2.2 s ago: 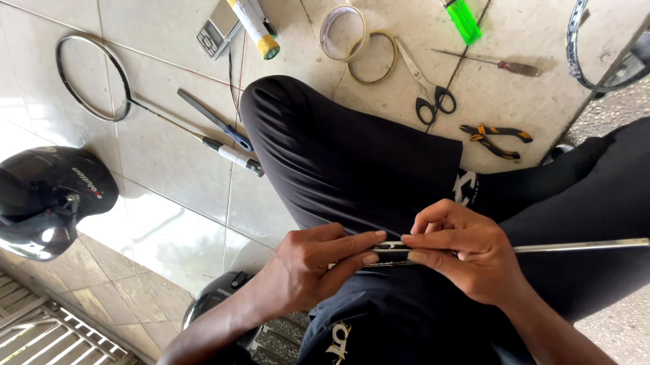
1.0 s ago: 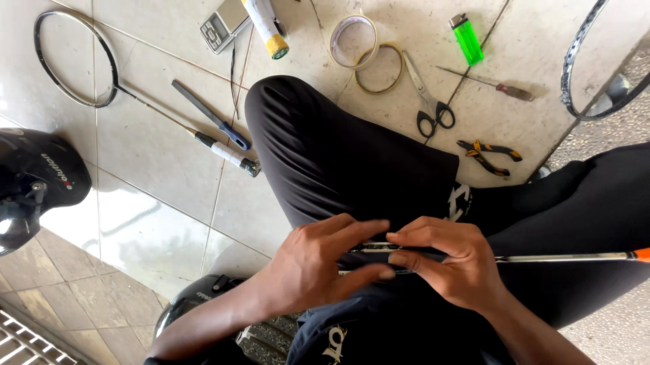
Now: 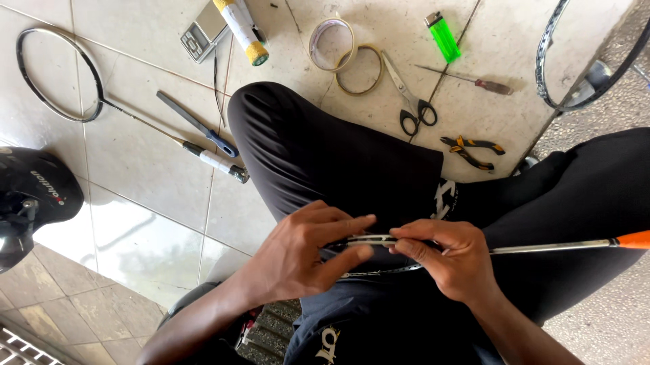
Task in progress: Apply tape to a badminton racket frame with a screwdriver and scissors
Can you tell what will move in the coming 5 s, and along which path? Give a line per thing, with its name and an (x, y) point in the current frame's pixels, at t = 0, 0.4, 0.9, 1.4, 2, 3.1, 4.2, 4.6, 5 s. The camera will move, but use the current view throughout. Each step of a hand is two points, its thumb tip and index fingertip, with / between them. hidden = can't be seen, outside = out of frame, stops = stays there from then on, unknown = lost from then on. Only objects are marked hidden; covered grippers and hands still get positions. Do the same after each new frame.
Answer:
left hand: (364, 242)/(377, 220) (378, 252)/(389, 229) (374, 244)/(387, 224) (374, 240)/(385, 222) (370, 238)/(379, 224) (365, 246)/(383, 218) (369, 255)/(335, 129) (370, 258)/(340, 129) unknown
right hand: (396, 246)/(392, 234) (407, 244)/(391, 236) (397, 249)/(393, 233) (397, 243)/(403, 231) (397, 240)/(393, 226) (386, 242)/(396, 239) (474, 211)/(450, 147) (473, 208)/(445, 149) (470, 209)/(436, 153)

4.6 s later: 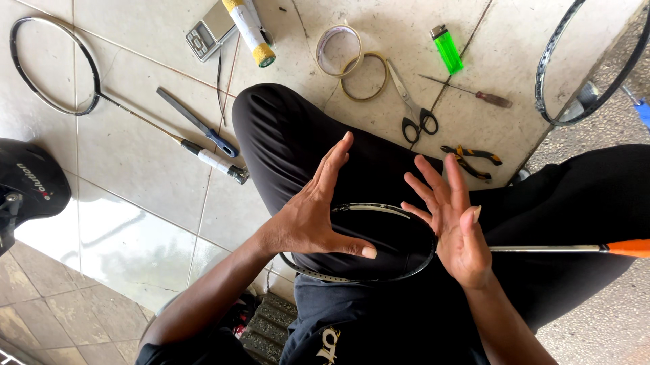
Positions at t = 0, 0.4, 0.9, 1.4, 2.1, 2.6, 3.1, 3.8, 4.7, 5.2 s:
right hand: (479, 211)/(451, 154) (477, 213)/(442, 157) (477, 211)/(434, 161) (453, 224)/(398, 206) (466, 226)/(406, 211) (447, 229)/(402, 213) (483, 208)/(412, 206) (516, 273)/(462, 213) unknown

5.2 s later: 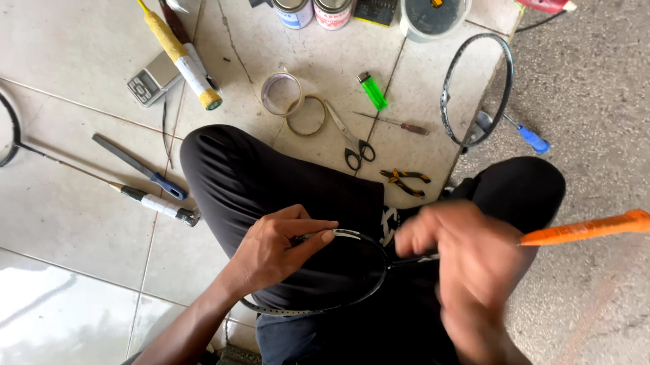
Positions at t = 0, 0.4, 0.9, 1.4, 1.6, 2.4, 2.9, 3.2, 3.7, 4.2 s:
badminton racket with orange grip: (432, 258) (432, 258) (430, 255) (410, 211) (407, 207) (393, 221) (393, 221) (402, 208) (348, 131) (313, 68)
left hand: (328, 234)/(338, 221) (328, 231)/(333, 223) (325, 230)/(329, 220) (299, 136)/(308, 118) (310, 137)/(309, 109) (294, 126)/(373, 89) (298, 187)/(380, 146) (324, 239)/(373, 222) (443, 226)/(439, 205) (379, 160)/(391, 121)
right hand: (515, 246)/(437, 243) (336, 249)/(339, 223) (349, 227)/(348, 219) (469, 179)/(452, 171) (445, 204)/(512, 143) (322, 208)/(339, 120) (406, 130)/(469, 52) (405, 238)/(409, 204) (377, 165)/(369, 150) (397, 196)/(401, 154)

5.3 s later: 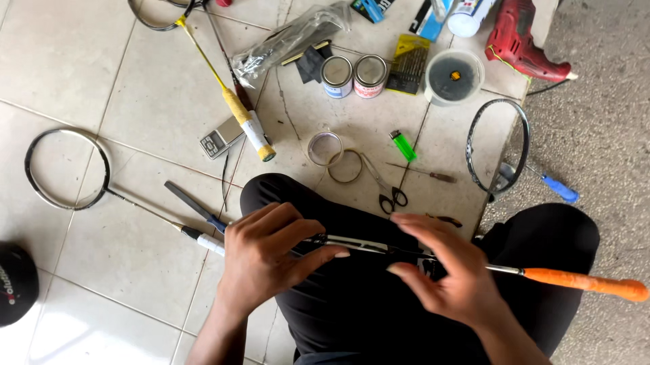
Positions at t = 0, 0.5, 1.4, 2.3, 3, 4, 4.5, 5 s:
badminton racket with orange grip: (432, 258) (446, 258) (445, 263) (447, 261) (447, 257) (447, 259) (448, 251) (455, 247)
left hand: (345, 249)/(319, 232) (365, 259)/(357, 223) (364, 244)/(363, 229) (365, 237)/(371, 227) (365, 241)/(366, 217) (353, 244)/(349, 214) (354, 242)/(359, 218) (359, 225)/(359, 206)
right hand: (399, 258)/(402, 223) (367, 251)/(375, 245) (366, 248)/(370, 241) (367, 249)/(371, 232) (367, 249)/(374, 224) (392, 241)/(378, 225) (369, 248)/(378, 237) (377, 239)/(397, 240)

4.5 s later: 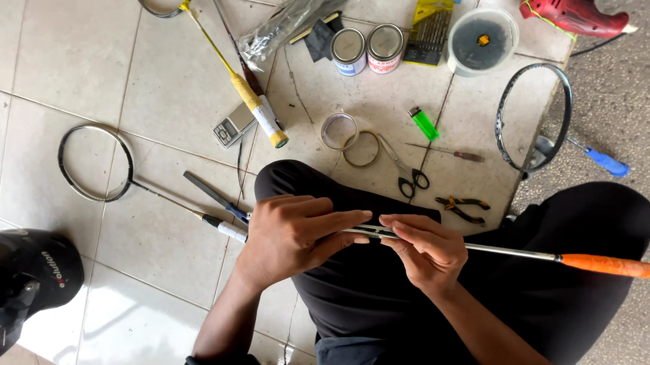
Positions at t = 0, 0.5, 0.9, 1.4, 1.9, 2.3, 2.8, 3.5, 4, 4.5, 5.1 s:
badminton racket with orange grip: (467, 245) (471, 243) (473, 242) (471, 244) (474, 247) (476, 246) (470, 230) outside outside (638, 63) (620, 56)
cream masking tape roll: (339, 131) (339, 131) (339, 131) (339, 131) (339, 131) (339, 131) (339, 131) (339, 131) (339, 131) (339, 131) (351, 114)
left hand: (363, 237)/(368, 210) (368, 217)/(368, 197) (369, 210)/(368, 192) (374, 231)/(358, 155) (356, 227)/(363, 216) (337, 226)/(356, 177) (329, 200)/(348, 175) (479, 33)/(507, 12) outside outside (396, 112)/(370, 85)
right hand: (382, 239)/(391, 228) (390, 229)/(412, 231) (397, 224)/(403, 219) (387, 227)/(395, 219) (380, 234)/(380, 215) (378, 232)/(373, 222) (437, 241)/(438, 221) outside outside outside (555, 81)/(598, 12)

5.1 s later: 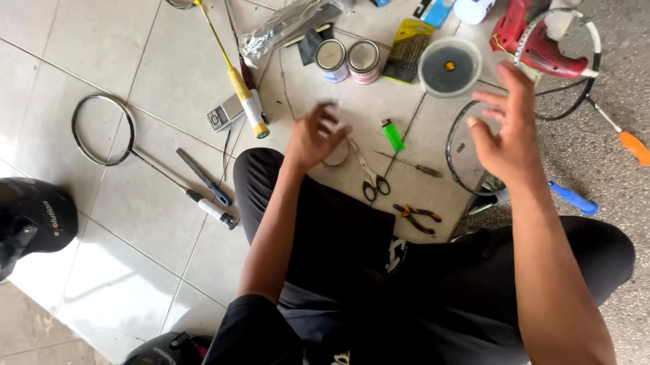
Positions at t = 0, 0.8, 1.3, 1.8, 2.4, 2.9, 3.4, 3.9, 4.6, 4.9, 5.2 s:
cream masking tape roll: (327, 121) (385, 140) (388, 164) (383, 184) (385, 203) (377, 211) (348, 183) (350, 188) (353, 200) stops
black-handled scissors: (368, 173) (368, 173) (368, 173) (368, 173) (368, 173) (368, 173) (374, 186) (386, 188) (429, 198) (414, 196) (413, 196)
left hand: (350, 124)/(333, 97) (363, 163)/(363, 156) (375, 185)/(368, 142) (383, 172)/(377, 164) (382, 201)/(380, 152) (373, 214)/(390, 144) (338, 183)/(329, 104) (340, 195)/(336, 110) (342, 205)/(353, 125) stops
right hand: (479, 116)/(507, 63) (394, 140)/(395, 115) (390, 141)/(392, 140) (410, 124)/(417, 130) (409, 128)/(415, 130) (402, 140)/(404, 138) (367, 189)/(382, 185) (382, 194)/(394, 188) (424, 211)/(431, 202) (413, 209)/(428, 204) (411, 207)/(429, 205)

